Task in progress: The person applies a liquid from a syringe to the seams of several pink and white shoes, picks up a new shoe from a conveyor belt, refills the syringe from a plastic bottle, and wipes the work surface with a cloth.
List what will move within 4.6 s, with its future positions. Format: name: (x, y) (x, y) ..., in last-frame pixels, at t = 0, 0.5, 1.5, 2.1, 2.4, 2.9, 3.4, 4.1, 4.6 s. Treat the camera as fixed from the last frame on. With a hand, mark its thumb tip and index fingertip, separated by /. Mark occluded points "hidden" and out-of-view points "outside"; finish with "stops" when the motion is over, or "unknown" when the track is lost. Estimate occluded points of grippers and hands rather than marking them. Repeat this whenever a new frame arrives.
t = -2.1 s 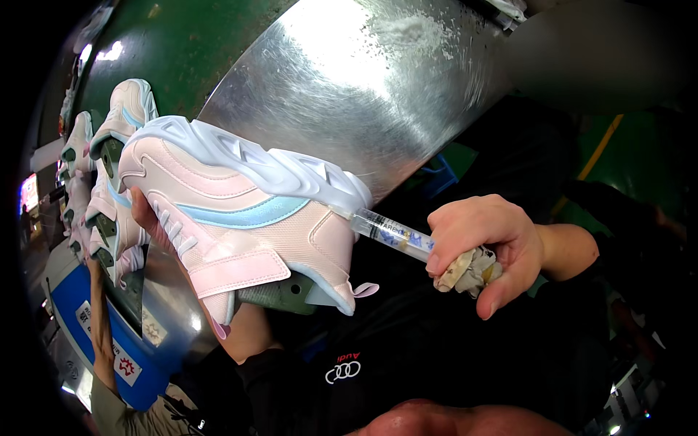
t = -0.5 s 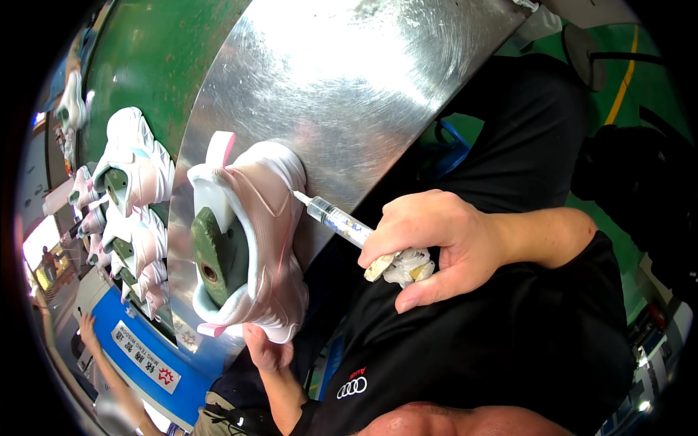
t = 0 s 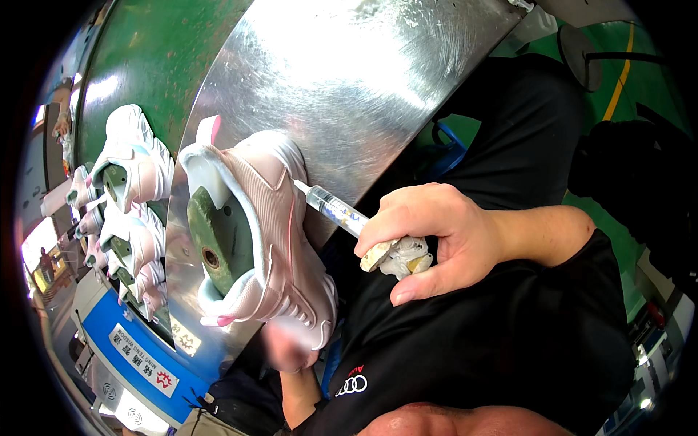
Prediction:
syringe with cloth-wrapped plunger: (349, 218) (335, 227) (351, 282) (408, 313) (449, 324) (487, 317) (475, 301) (455, 277) (504, 224)
pink and white sneaker: (260, 234) (264, 238) (255, 252) (270, 254) (276, 249) (280, 231) (276, 213) (275, 195) (264, 244)
left hand: (280, 334)/(283, 308) (302, 332)/(303, 302) (322, 317)/(341, 296) (344, 312)/(355, 272) (358, 298)/(376, 241) (367, 262)/(381, 196) (354, 240)/(368, 172) (327, 233)/(371, 171) (330, 302)/(353, 247)
right hand: (394, 295)/(366, 252) (389, 314)/(353, 262) (415, 360)/(368, 315) (462, 400)/(425, 359) (489, 416)/(461, 374) (508, 408)/(495, 376) (476, 374)/(476, 356) (452, 317)/(452, 313) (472, 295)/(483, 281)

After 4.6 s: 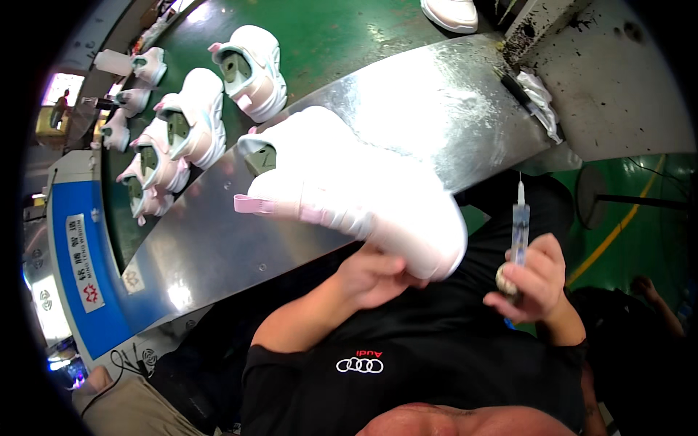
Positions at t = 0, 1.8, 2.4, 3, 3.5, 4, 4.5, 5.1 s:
syringe with cloth-wrapped plunger: (519, 240) (480, 138) (483, 148) (456, 140) (377, 161) (351, 164) (389, 155) (404, 169)
pink and white sneaker: (354, 196) outside stops
pink and white sneaker: (251, 72) (327, 134) (335, 137) (315, 164) (296, 193) (292, 198) (299, 181) (310, 176)
left hand: (380, 265)/(412, 233) (375, 209)/(383, 221) (288, 88)/(290, 98) (280, 154)/(288, 107) (306, 207)/(279, 125) (300, 215)/(277, 131) (271, 181)/(267, 116) (238, 174)/(261, 118)
right hand: (483, 297)/(502, 273) (491, 166)/(484, 155) (483, 193)/(476, 155) (561, 280)/(478, 147) (627, 204)/(416, 148) (581, 227)/(387, 158) (548, 234)/(427, 165) (511, 258)/(435, 187)

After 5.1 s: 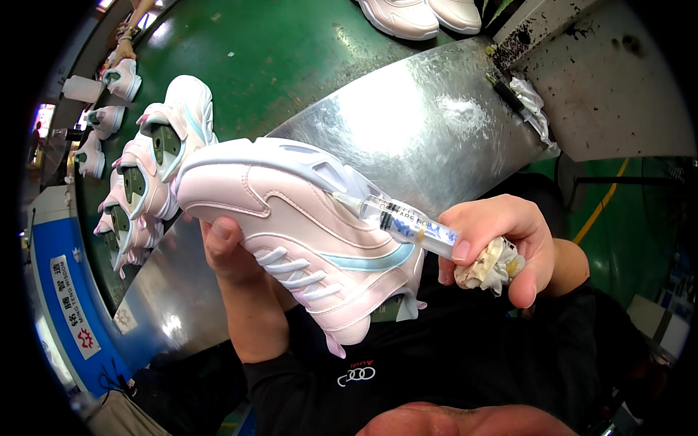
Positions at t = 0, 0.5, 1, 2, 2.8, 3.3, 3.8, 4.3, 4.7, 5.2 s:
syringe with cloth-wrapped plunger: (420, 230) (426, 243) (435, 250) (448, 266) (435, 275) (404, 259) (400, 261) (397, 255) (394, 264) (388, 274)
pink and white sneaker: (305, 234) (303, 230) (294, 230) (275, 235) (258, 246) (252, 238) (267, 250) (274, 249) stops
left hand: (219, 233)/(236, 158) (200, 211)/(229, 157) (184, 197)/(201, 168) (186, 206)/(205, 178) (181, 232)/(197, 207) (191, 283)/(201, 256) (239, 333)/(251, 301) (272, 349)/(273, 308) unknown
right hand: (533, 317)/(458, 253) (506, 322)/(455, 268) (497, 321)/(461, 275) (493, 328)/(468, 289) (465, 336)/(449, 301) (427, 330)/(416, 291) (417, 324)/(411, 287) (414, 324)/(406, 282) (415, 337)/(404, 294) (411, 347)/(400, 308)

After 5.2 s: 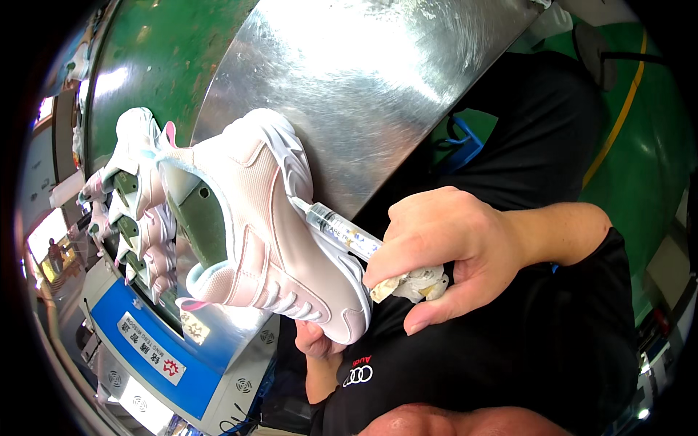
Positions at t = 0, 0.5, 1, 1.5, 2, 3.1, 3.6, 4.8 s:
syringe with cloth-wrapped plunger: (351, 237) (373, 221) (424, 236) (478, 266) (546, 268) (519, 230) (517, 224) outside
pink and white sneaker: (267, 227) (275, 214) (288, 206) (291, 207) (320, 188) (321, 142) (322, 132) outside
left hand: (315, 325)/(313, 276) (322, 294)/(329, 259) (360, 305)/(366, 243) (364, 305)/(376, 235) (403, 245)/(419, 186) (391, 169)/(418, 112) (386, 158)/(434, 106) (175, 130)/(201, 105)
right hand: (408, 325)/(373, 283) (427, 317)/(385, 263) (501, 326)/(452, 273) (545, 365)/(506, 309) (576, 365)/(563, 325) (509, 297)/(518, 279) (508, 271)/(515, 263) (425, 62)/(402, 9)

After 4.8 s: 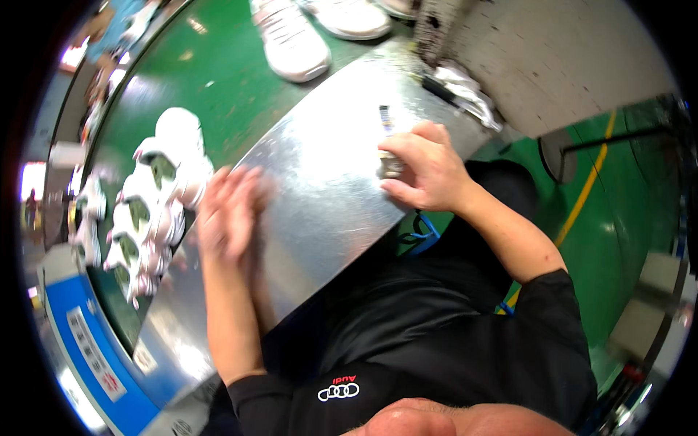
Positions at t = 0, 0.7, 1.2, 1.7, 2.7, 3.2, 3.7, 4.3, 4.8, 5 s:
syringe with cloth-wrapped plunger: (388, 136) (382, 129) (421, 136) (424, 153) (286, 267) (251, 295) (256, 272) (291, 249) (312, 249) (322, 252)
pink and white sneaker: (178, 156) (225, 210) (273, 210) (274, 213) (215, 302) (209, 324) (218, 306) (240, 273) (239, 267) (249, 260)
left hand: (208, 183)/(231, 171) (174, 244)/(194, 252) (209, 228)/(215, 226) (210, 170)/(213, 153) (224, 295)/(186, 232) (239, 319)/(188, 248) (232, 300)/(187, 234) (194, 276)/(193, 219) (185, 273)/(185, 217) (181, 260)/(190, 215)
right hand: (390, 184)/(382, 147) (374, 179)/(372, 147) (421, 175)/(413, 139) (442, 201)/(424, 157) (494, 359)/(303, 281) (426, 390)/(267, 306) (412, 343)/(281, 273) (408, 309)/(319, 256) (400, 302)/(337, 263) (406, 301)/(346, 267)

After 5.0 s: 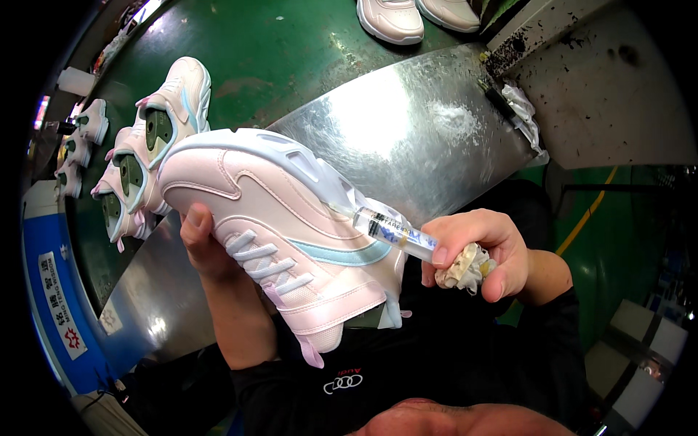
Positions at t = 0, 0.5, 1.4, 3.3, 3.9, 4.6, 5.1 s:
syringe with cloth-wrapped plunger: (406, 239) (414, 249) (433, 267) (383, 272) (380, 283) (422, 342) (474, 352)
pink and white sneaker: (286, 231) (281, 230) (279, 230) (265, 255) (260, 257) (295, 268) (323, 269)
left hand: (188, 213)/(210, 159) (175, 196)/(207, 147) (176, 176)/(220, 140) (275, 359)/(272, 311) (276, 356)/(285, 318) (322, 347)/(352, 307) (384, 324)/(404, 297)
right hand: (495, 305)/(433, 261) (483, 313)/(437, 272) (488, 321)/(451, 287) (400, 335)/(386, 298) (406, 349)/(388, 314) (456, 405)/(435, 371) (494, 418)/(484, 387)

